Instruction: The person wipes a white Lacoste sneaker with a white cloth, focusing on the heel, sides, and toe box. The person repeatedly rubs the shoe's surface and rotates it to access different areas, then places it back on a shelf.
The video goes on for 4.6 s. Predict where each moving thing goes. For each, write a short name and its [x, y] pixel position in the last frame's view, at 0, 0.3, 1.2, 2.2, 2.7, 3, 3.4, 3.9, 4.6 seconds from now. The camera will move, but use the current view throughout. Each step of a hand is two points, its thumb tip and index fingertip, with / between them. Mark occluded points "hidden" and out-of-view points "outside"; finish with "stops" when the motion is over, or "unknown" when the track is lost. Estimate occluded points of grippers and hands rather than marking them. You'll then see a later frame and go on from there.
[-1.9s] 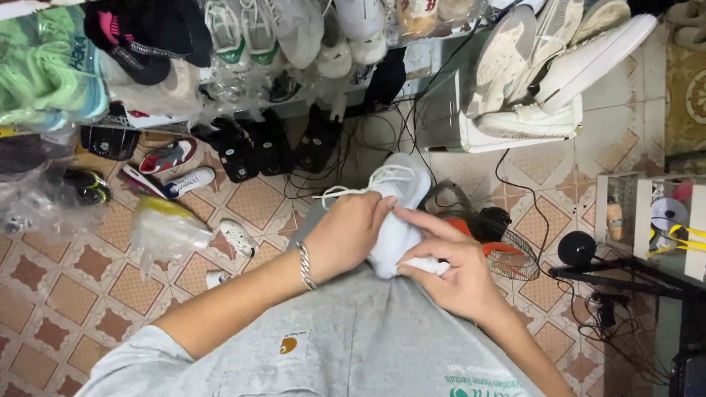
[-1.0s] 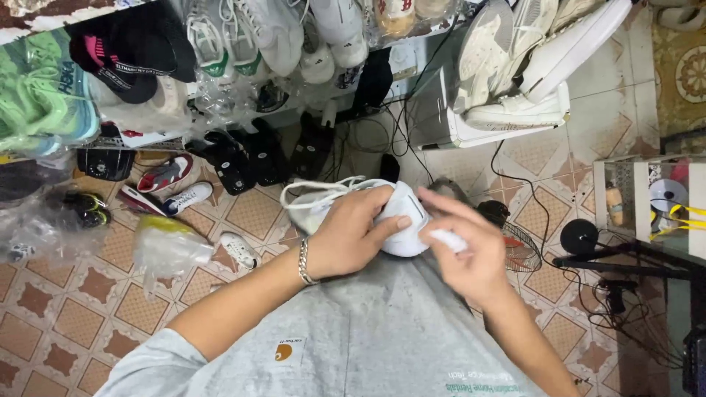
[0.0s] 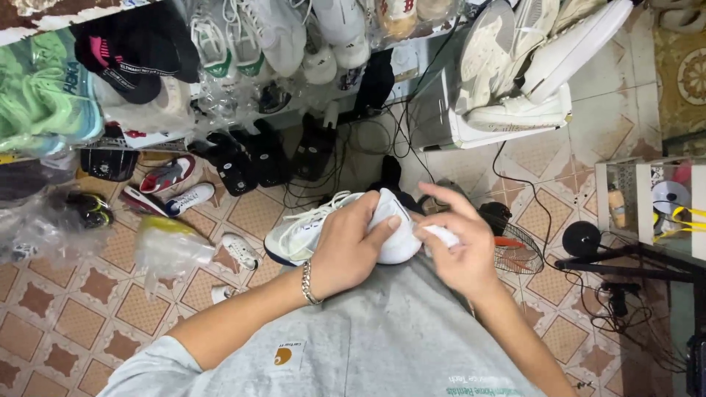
white Lacoste sneaker with navy sole: [347, 226] [345, 229] [343, 227] [338, 233] [335, 229] [334, 231] stops
small white cloth: [440, 235] [442, 230] [413, 240] [422, 253] [424, 246] [427, 245] [428, 243] [423, 255] [429, 248]
left hand: [394, 215]/[376, 229] [391, 216]/[375, 228] [388, 202]/[388, 218] [386, 211]/[385, 227] [380, 209]/[379, 225] [386, 214]/[380, 231] [387, 217]/[378, 235] stops
right hand: [415, 231]/[413, 235] [420, 221]/[419, 224] [397, 226]/[395, 230] [402, 242]/[402, 242] [403, 240]/[401, 239] [406, 246]/[411, 241] [404, 246]/[409, 240] [400, 257]/[406, 249] [411, 249]/[416, 244]

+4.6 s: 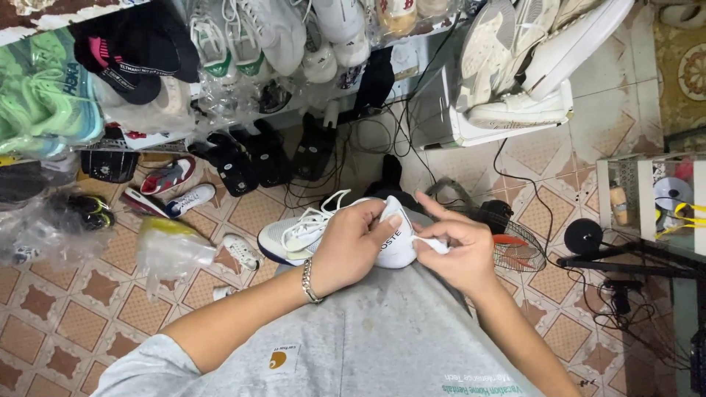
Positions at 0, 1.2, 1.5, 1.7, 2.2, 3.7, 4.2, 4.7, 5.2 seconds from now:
white Lacoste sneaker with navy sole: [340, 234] [347, 230] [358, 228] [359, 232] [355, 232] [361, 200] [362, 202] [355, 203] [379, 161]
small white cloth: [432, 245] [432, 251] [442, 240] [424, 247] [441, 224] [428, 232] [421, 227] [412, 228] [443, 189]
left hand: [394, 216]/[385, 233] [384, 255]/[367, 232] [403, 215]/[371, 225] [411, 201]/[379, 224] [412, 178]/[399, 203] [366, 151]/[341, 171] [358, 157]/[347, 177] [349, 163]/[340, 182] [396, 108]/[357, 131]
right hand: [415, 246]/[420, 241] [408, 252]/[414, 245] [423, 229]/[422, 229] [415, 238]/[413, 237] [424, 219]/[421, 222] [404, 226]/[406, 225] [406, 215]/[404, 218] [392, 225]/[394, 223] [440, 175]/[436, 174]

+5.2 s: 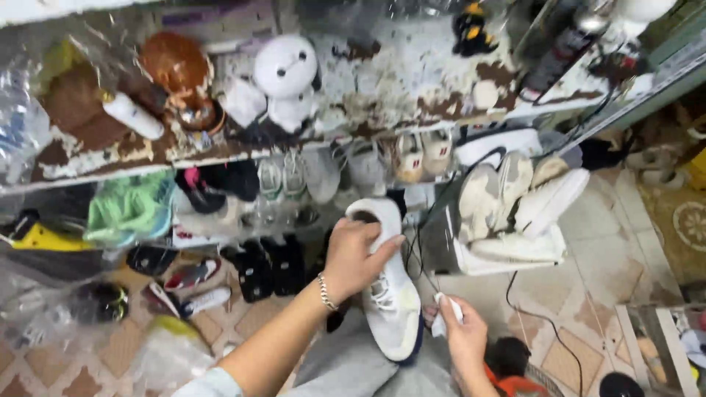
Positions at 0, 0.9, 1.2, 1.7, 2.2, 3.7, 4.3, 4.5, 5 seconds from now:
white Lacoste sneaker with navy sole: [386, 281] [429, 100] [429, 100] [429, 100] [429, 100] hidden hidden hidden hidden
white Lacoste sneaker with navy sole: [365, 165] [372, 176] [375, 179] [370, 198] [379, 309] [396, 336] [417, 336] [423, 342] [424, 345]
small white cloth: [446, 315] [482, 298] [474, 284] [477, 286] [461, 318] [440, 381] [463, 377] [475, 373] [471, 375]
left hand: [400, 240]/[370, 255] [420, 141]/[420, 135] [377, 173]/[363, 165] [379, 196]/[367, 206] [383, 317]/[370, 325] [403, 328]/[395, 365] [421, 325]/[419, 365] [424, 327]/[423, 370] [425, 339]/[436, 364]
right hand: [442, 301]/[439, 300] [486, 277]/[481, 276] [477, 265]/[474, 263] [479, 272]/[474, 268] [452, 300]/[464, 310] [415, 377]/[415, 372] [435, 370]/[439, 368] [444, 365]/[446, 365] [441, 363]/[446, 364]

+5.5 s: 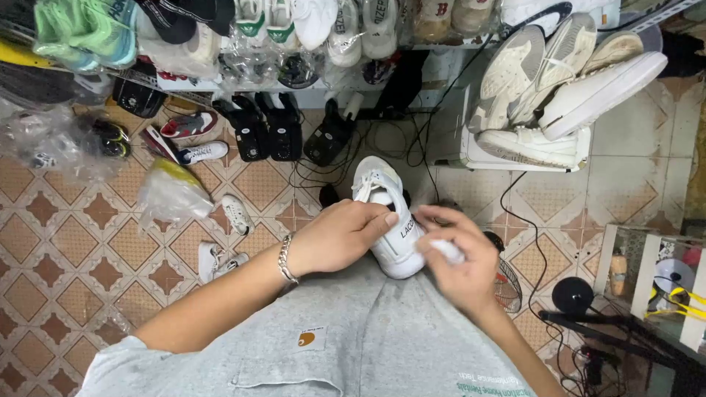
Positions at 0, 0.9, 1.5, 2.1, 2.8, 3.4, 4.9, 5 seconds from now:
white Lacoste sneaker with navy sole: [386, 216] [377, 221] [377, 221] [376, 223] [366, 220] [348, 229] [312, 232] [300, 232]
small white cloth: [446, 250] [444, 250] [442, 252] [442, 256] [418, 268] [442, 252] [400, 234] [375, 242]
left hand: [391, 216]/[385, 240] [399, 226]/[378, 243] [393, 232]/[373, 248] [387, 240]/[371, 253] [380, 237]/[360, 244] [401, 220]/[366, 231] [361, 201]/[343, 229] [354, 201]/[335, 229]
right hand: [413, 241]/[418, 242] [413, 243]/[414, 244] [412, 249]/[413, 251] [413, 251]/[414, 253] [400, 256]/[399, 258] [417, 240]/[420, 245] [370, 228]/[374, 226] [355, 237]/[357, 233]

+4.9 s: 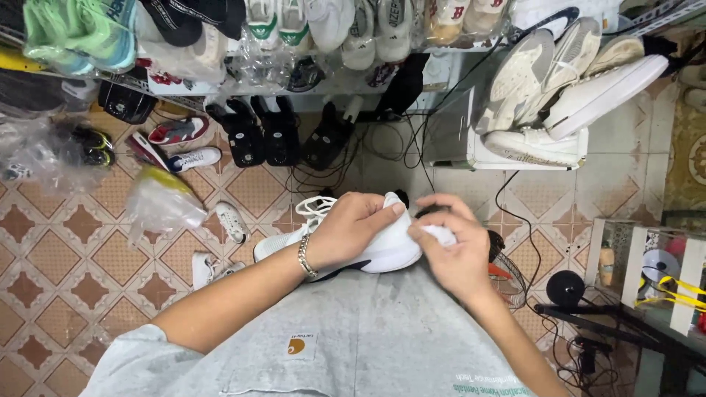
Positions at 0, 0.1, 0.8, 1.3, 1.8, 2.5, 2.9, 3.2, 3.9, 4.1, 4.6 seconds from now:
white Lacoste sneaker with navy sole: [347, 237] [334, 237] [293, 233] [307, 208] [497, 216] [490, 186] [493, 205] [496, 214] [495, 232] [498, 234] [499, 241]
small white cloth: [439, 235] [414, 245] [376, 228] [376, 225] [559, 65] [520, 70] [537, 72] [539, 68] [530, 70] [534, 76] [544, 95]
left hand: [397, 203]/[379, 232] [389, 204]/[370, 232] [342, 196]/[323, 228] [363, 176]/[343, 208] [521, 214]/[471, 214] outside outside [483, 31]/outside [486, 7]/outside [480, 19]/outside outside
right hand: [407, 230]/[412, 228] [392, 240]/[395, 236] [350, 224]/[349, 223] [360, 210]/[362, 206] [568, 45]/[555, 31] [514, 45]/[523, 58] [524, 60]/[530, 43] [518, 60]/[528, 43] [501, 62]/[519, 47] [505, 69]/[522, 53] [531, 83]/[534, 66]

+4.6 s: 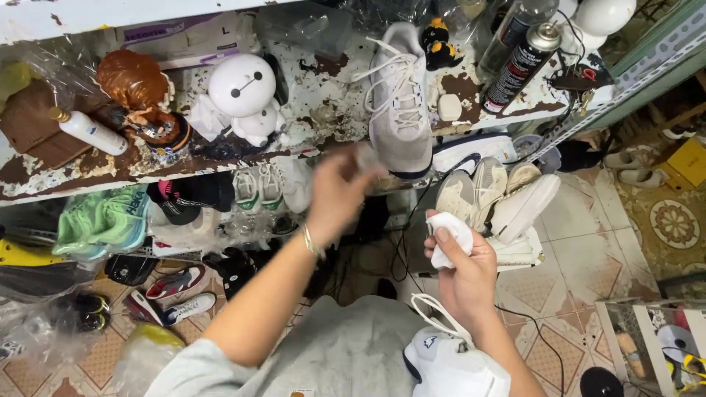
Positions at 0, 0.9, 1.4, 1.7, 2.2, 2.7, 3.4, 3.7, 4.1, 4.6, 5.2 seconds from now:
white Lacoste sneaker with navy sole: [452, 366] [466, 394] [416, 358] [349, 328] [328, 356] [322, 372] [307, 383] [299, 391] outside [330, 382] [381, 391]
small white cloth: [450, 237] [444, 239] [501, 276] [456, 342] [413, 379] [417, 391] outside outside [424, 388] [448, 381] [469, 373]
small clear bottle: [368, 160] [327, 108] hidden hidden hidden hidden hidden hidden hidden hidden hidden
left hand: [382, 173]/[371, 154] [462, 367]/[477, 357] [424, 388]/[435, 375] [397, 365]/[390, 352] [389, 387]/[388, 374] outside/[383, 392] outside outside outside outside/[344, 394] [416, 353]/[387, 378]
right hand: [437, 231]/[437, 218] [436, 226]/[438, 223] [490, 265]/[493, 255] [437, 337]/[448, 325] [395, 366]/[398, 361] [395, 381]/[396, 377] outside/[372, 396] outside [406, 374]/[408, 375] [440, 366]/[437, 362] [448, 366]/[448, 365]

